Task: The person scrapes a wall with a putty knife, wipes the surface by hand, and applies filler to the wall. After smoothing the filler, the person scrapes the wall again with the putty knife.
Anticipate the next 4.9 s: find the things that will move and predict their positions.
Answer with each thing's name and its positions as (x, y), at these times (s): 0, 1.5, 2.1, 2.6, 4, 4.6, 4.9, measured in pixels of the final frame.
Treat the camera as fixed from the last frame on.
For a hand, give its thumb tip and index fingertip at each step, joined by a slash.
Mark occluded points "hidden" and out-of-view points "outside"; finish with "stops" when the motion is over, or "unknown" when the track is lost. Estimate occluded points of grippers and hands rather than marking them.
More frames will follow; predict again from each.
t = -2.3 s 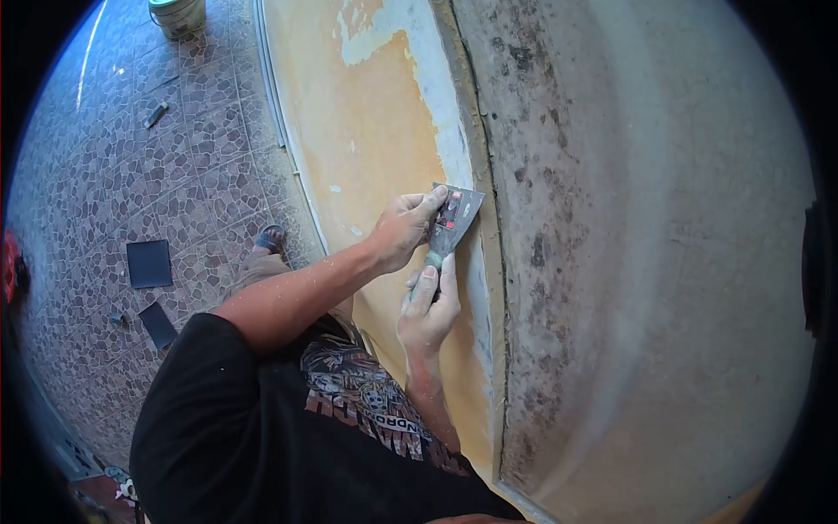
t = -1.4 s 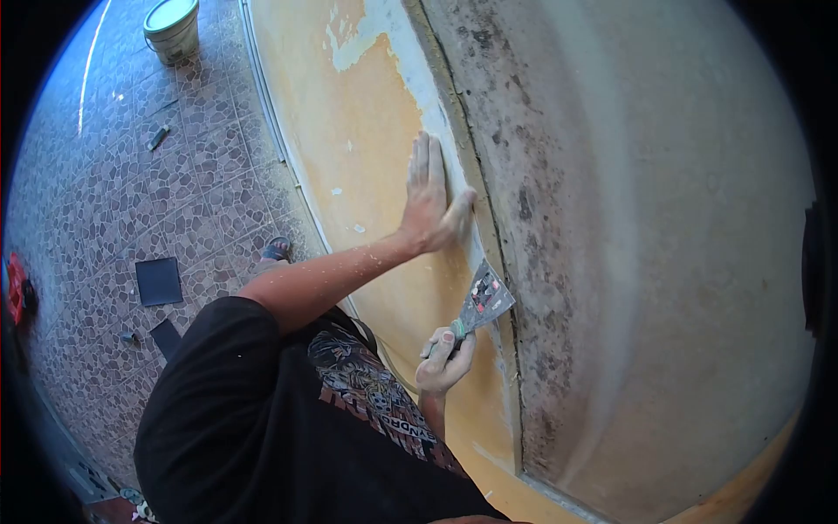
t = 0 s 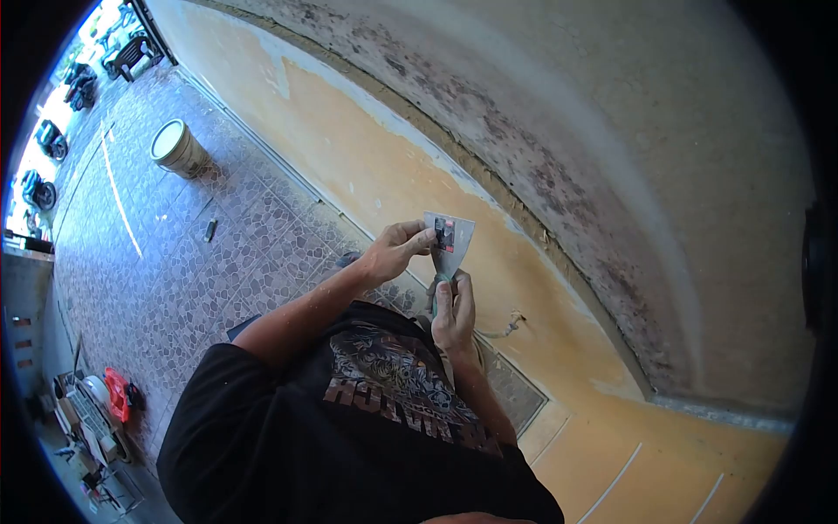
putty knife with green handle: (445, 266) (380, 148) (380, 145) (385, 149) (388, 154) (382, 157) (375, 154)
left hand: (435, 235)/(445, 231) (373, 127)/(386, 128) (370, 121)/(386, 119) (379, 127)/(394, 128) (377, 124)/(393, 132) (375, 125)/(387, 129) (373, 120)/(383, 128)
right hand: (445, 282)/(440, 278) (387, 132)/(376, 171) (383, 132)/(372, 167) (387, 129)/(375, 161) (400, 135)/(382, 169) (394, 136)/(374, 168) (387, 127)/(366, 161)

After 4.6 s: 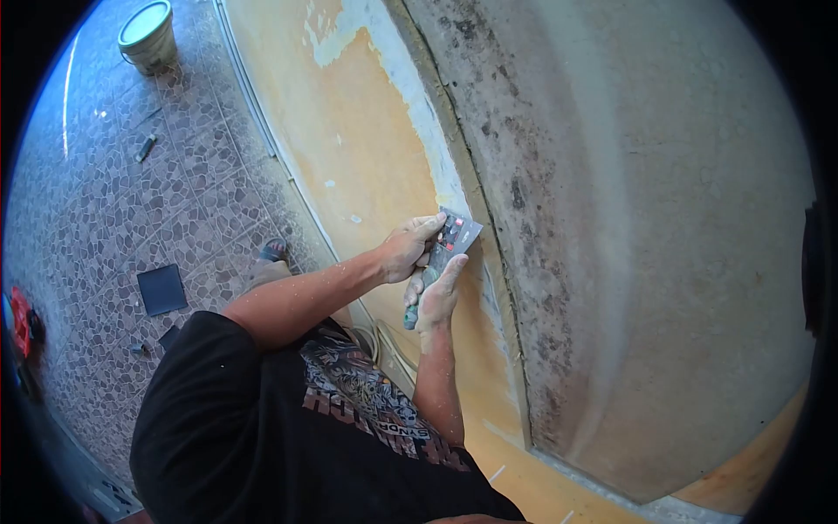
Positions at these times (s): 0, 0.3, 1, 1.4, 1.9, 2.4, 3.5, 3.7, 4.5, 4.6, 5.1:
putty knife with green handle: (439, 262) (438, 263) (443, 260) (444, 258) (435, 258) (436, 252) (424, 235) (418, 214) (436, 185) (436, 182) (432, 160)
left hand: (442, 213)/(456, 231) (446, 208)/(456, 231) (449, 215)/(458, 230) (451, 215)/(457, 230) (430, 246)/(416, 248) (452, 92)/(436, 29) (435, 81)/(384, 16) (420, 91)/(370, 41) (441, 184)/(410, 134) (447, 182)/(423, 131) (421, 176)/(413, 124)
right hand: (466, 256)/(422, 262) (470, 251)/(423, 261) (472, 252)/(428, 260) (448, 259)/(423, 267) (436, 263)/(445, 243) (439, 261)/(425, 245) (447, 223)/(416, 250) (422, 206)/(403, 224) (432, 226)/(451, 204) (431, 222)/(452, 201) (429, 196)/(454, 178)

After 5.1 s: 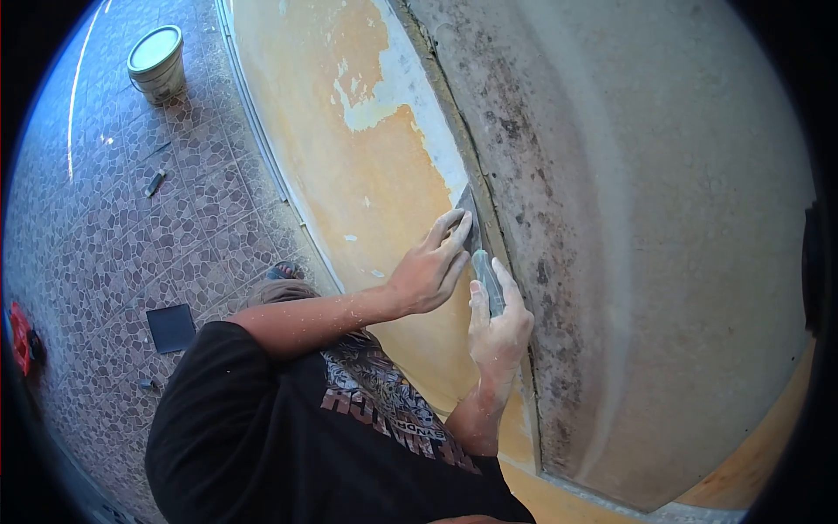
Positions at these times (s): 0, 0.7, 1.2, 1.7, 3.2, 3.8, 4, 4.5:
putty knife with green handle: (478, 249) (476, 237) (481, 235) (474, 244) (504, 331) (515, 333) (512, 335) (503, 323)
left hand: (467, 261)/(459, 213) (471, 252)/(465, 196) (464, 249)/(465, 192) (468, 262)/(457, 202) (428, 259)/(428, 224) (507, 312)/(491, 289) (503, 310)/(502, 300) (500, 302)/(504, 304)
right hand: (479, 284)/(497, 266) (473, 241)/(477, 231) (473, 232)/(475, 226) (468, 246)/(471, 236) (509, 338)/(515, 334) (518, 342)/(526, 339) (520, 347)/(527, 343) (509, 336)/(515, 331)

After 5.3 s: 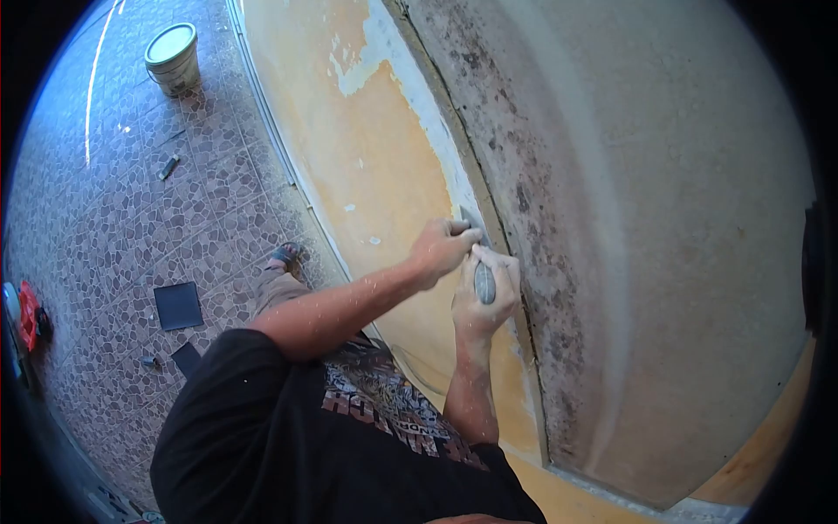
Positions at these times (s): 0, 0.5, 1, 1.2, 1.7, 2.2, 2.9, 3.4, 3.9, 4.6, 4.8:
putty knife with green handle: (478, 254) (466, 247) (446, 241) (464, 284) (452, 396) (446, 407) (479, 404) (478, 403) (429, 341) (388, 283) (374, 287)
left hand: (475, 231)/(478, 238) (466, 239)/(468, 243) (440, 212)/(446, 219) (462, 237)/(458, 232) (470, 366)/(487, 319) (467, 384)/(475, 373) (397, 289)/(395, 266) (302, 259)/(296, 259) (161, 285)/(155, 296) (148, 257)/(149, 262) (141, 274)/(145, 283)
right hand: (473, 257)/(477, 248) (467, 251)/(473, 243) (450, 245)/(458, 239) (458, 293)/(470, 284) (470, 418)/(463, 410) (438, 418)/(435, 412) (471, 406)/(465, 398) (483, 390)/(478, 390) (434, 328)/(422, 333) (391, 260)/(377, 271) (359, 269)/(355, 278)

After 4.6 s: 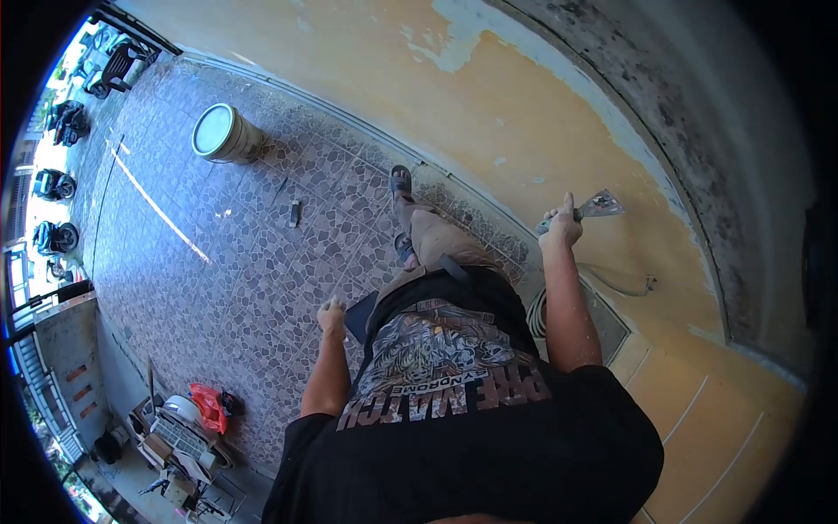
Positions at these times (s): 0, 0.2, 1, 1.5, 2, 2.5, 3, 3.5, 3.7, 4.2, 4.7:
putty knife with green handle: (577, 214) (555, 219) (431, 127) (365, 111) (313, 103) (282, 77) (242, 98) (218, 106) (226, 84) (221, 75) (225, 82)
paint bucket with white lid: (227, 135) (227, 135) (227, 135) (227, 135) (227, 135) (227, 135) (222, 134) (232, 149) (238, 158) (238, 140) (226, 126)
left hand: (336, 295)/(338, 297) (335, 312)/(341, 316) (220, 198)/(225, 202) (199, 213)/(203, 218) (182, 170)/(185, 175) (165, 121)/(167, 126) (198, 102)/(199, 101) (223, 120)/(231, 114) (228, 134)/(237, 128) (227, 139)/(241, 133) (205, 91)/(209, 82)
right hand: (571, 193)/(564, 208) (535, 209)/(534, 218) (422, 117)/(417, 131) (378, 208)/(377, 218) (310, 97)/(309, 102) (275, 79)/(279, 83) (234, 103)/(238, 108) (212, 108)/(222, 107) (221, 88)/(229, 85) (216, 81)/(225, 77) (222, 86)/(225, 86)

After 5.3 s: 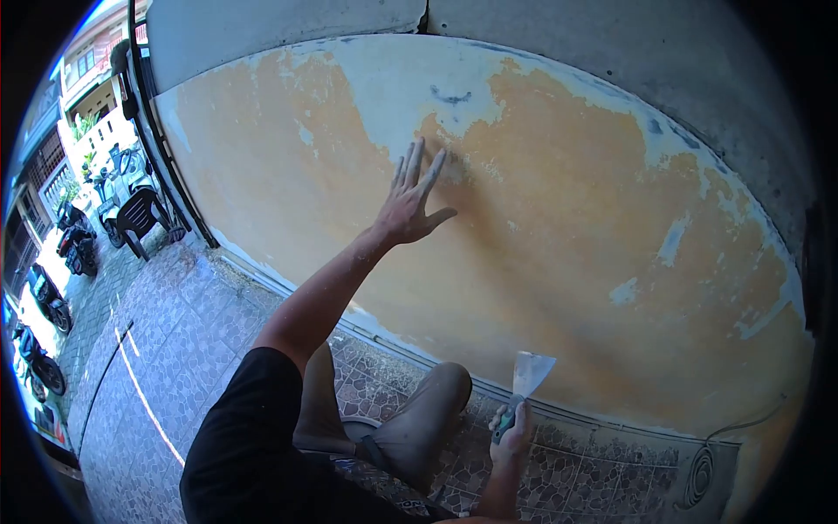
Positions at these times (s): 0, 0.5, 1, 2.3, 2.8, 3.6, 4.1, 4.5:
putty knife with green handle: (519, 397) (533, 399) (479, 343) (422, 350) (439, 361) (439, 355) (430, 342) (431, 347)
left hand: (453, 213)/(439, 153) (421, 182)/(423, 139) (354, 93)/(322, 58) (407, 333)/(412, 339) (431, 349)/(438, 351) (429, 346)/(433, 347) (430, 338)/(425, 346) (433, 340)/(427, 347)
right hand: (525, 403)/(514, 401) (538, 407)/(527, 405) (487, 351)/(475, 349) (425, 342)/(422, 345) (441, 356)/(434, 357) (438, 350)/(431, 357) (437, 346)/(432, 350) (427, 349)/(424, 354)

